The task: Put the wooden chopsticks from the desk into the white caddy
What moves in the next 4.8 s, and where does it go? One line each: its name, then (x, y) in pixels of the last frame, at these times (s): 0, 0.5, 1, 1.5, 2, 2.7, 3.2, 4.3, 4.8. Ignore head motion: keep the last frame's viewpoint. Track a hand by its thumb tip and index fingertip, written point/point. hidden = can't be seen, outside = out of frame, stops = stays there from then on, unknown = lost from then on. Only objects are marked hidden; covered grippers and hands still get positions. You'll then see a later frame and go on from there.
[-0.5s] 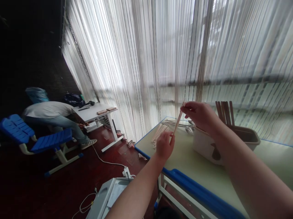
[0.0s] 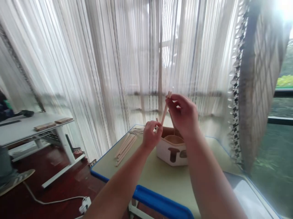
pair of light wooden chopsticks: (165, 110) (158, 128) (159, 131) (157, 127) stops
left hand: (160, 127)/(160, 127) (156, 133)/(156, 130) (152, 133)/(155, 131) (153, 133)/(155, 131) (148, 134)/(150, 131) (132, 154)/(131, 155) (130, 153)/(131, 152) (127, 150)/(128, 149) (126, 151)/(128, 149)
right hand: (167, 101)/(165, 100) (158, 116)/(156, 115) (157, 122)/(157, 120) (157, 120)/(155, 116) (155, 118)/(153, 115) (138, 146)/(136, 143) (138, 148)/(135, 143) (141, 132)/(141, 128) (141, 134)/(140, 132)

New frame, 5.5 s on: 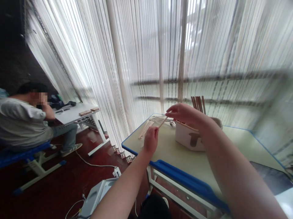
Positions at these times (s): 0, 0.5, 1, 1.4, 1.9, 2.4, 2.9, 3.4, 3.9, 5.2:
pair of light wooden chopsticks: (162, 123) (187, 96) (191, 102) (185, 112) (183, 113) (182, 115) hidden hidden hidden hidden
pair of light wooden chopsticks: hidden (152, 135) (152, 135) (152, 135) (152, 135) (152, 135) (152, 135) (152, 135) (152, 135) (161, 131)
left hand: (157, 129)/(158, 129) (183, 107)/(183, 105) (176, 111)/(175, 108) (180, 112)/(180, 110) (180, 112)/(179, 111) (180, 112)/(181, 111) (179, 112)/(181, 113) (167, 113)/(169, 116) (163, 132)/(158, 127) (165, 131)/(166, 128)
right hand: (167, 114)/(168, 115) (199, 82)/(192, 82) (198, 85)/(192, 88) (187, 99)/(184, 103) (185, 104)/(183, 106) (182, 104)/(181, 106) (181, 99)/(178, 101) (177, 101)/(174, 103) (167, 106)/(162, 99) (174, 119)/(168, 117)

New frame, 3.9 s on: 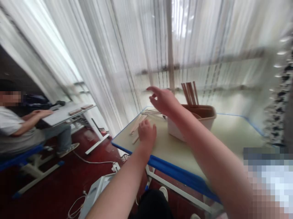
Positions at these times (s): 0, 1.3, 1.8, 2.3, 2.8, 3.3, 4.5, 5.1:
pair of light wooden chopsticks: (136, 140) (150, 124) (155, 113) (158, 113) (174, 82) (171, 103) (171, 105) hidden
left hand: (153, 124)/(149, 120) (154, 123)/(155, 120) (153, 123)/(153, 120) (158, 124)/(158, 126) (171, 96)/(170, 95) (162, 102)/(163, 101) (167, 103)/(166, 102) (156, 107)/(155, 104)
right hand: (152, 96)/(147, 88) (162, 110)/(156, 108) (157, 104)/(159, 107) (156, 98)/(154, 100) (181, 62)/(172, 61) (166, 88)/(162, 90) (169, 94)/(166, 92) (165, 93)/(163, 91)

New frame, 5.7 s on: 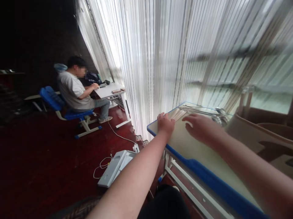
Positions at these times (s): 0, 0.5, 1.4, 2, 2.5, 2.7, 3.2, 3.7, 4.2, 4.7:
pair of light wooden chopsticks: hidden hidden (186, 117) (185, 121) (181, 121) (181, 120) (184, 120) (195, 121) (201, 117) (203, 120)
left hand: (172, 120)/(169, 115) (178, 122)/(174, 119) (174, 114)/(175, 119) (167, 114)/(171, 116) (166, 113)/(168, 112) (166, 113)/(166, 110) (170, 113)/(173, 119) (184, 121)/(185, 119) (183, 122)/(183, 124) (186, 124)/(185, 125)
right hand: (188, 123)/(183, 120) (187, 129)/(183, 126) (196, 126)/(197, 117) (198, 127)/(195, 127) (194, 127)/(192, 130) (195, 127)/(193, 129) (198, 127)/(196, 127) (208, 121)/(205, 120) (209, 117)/(222, 112) (211, 115)/(204, 118)

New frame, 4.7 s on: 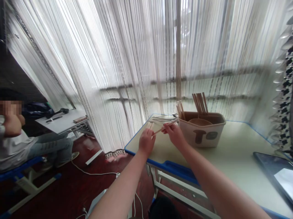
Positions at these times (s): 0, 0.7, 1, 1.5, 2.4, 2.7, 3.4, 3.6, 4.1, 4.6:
pair of light wooden chopsticks: (164, 128) (164, 128) (171, 104) (185, 102) (183, 108) (185, 106) (189, 104) (198, 98) (208, 96) (204, 109)
left hand: (155, 135)/(155, 135) (155, 133)/(156, 136) (156, 133)/(156, 136) (161, 136)/(159, 134) (177, 114)/(175, 111) (180, 114)/(178, 112) (181, 113)/(182, 112) (180, 114)/(178, 112) (189, 121)/(188, 119) (193, 123)/(192, 120)
right hand: (165, 123)/(164, 126) (165, 124)/(164, 127) (169, 98)/(169, 101) (182, 93)/(183, 98) (182, 107)/(183, 107) unknown

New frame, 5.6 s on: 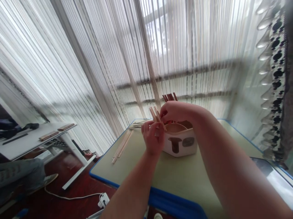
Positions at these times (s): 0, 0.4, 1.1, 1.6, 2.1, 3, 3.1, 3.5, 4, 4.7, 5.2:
pair of light wooden chopsticks: hidden hidden hidden hidden hidden (128, 128) (130, 128) (134, 133) (192, 104) (171, 135) (162, 127)
left hand: (161, 127)/(161, 125) (163, 127)/(162, 127) (163, 132)/(162, 130) (136, 141)/(131, 135) (134, 152)/(133, 149) (123, 149)/(124, 140) (126, 151)/(126, 141) (134, 156)/(133, 146) (149, 134)/(145, 123) (160, 137)/(156, 125) (162, 137)/(157, 124)
right hand: (164, 122)/(163, 123) (166, 121)/(164, 124) (169, 125)/(167, 125) (137, 111)/(140, 91) (127, 123)/(127, 116) (138, 120)/(140, 121) (136, 118)/(137, 116) (131, 113)/(136, 111) (234, 41)/(225, 49) (168, 125)/(171, 125) (161, 119)/(163, 121)

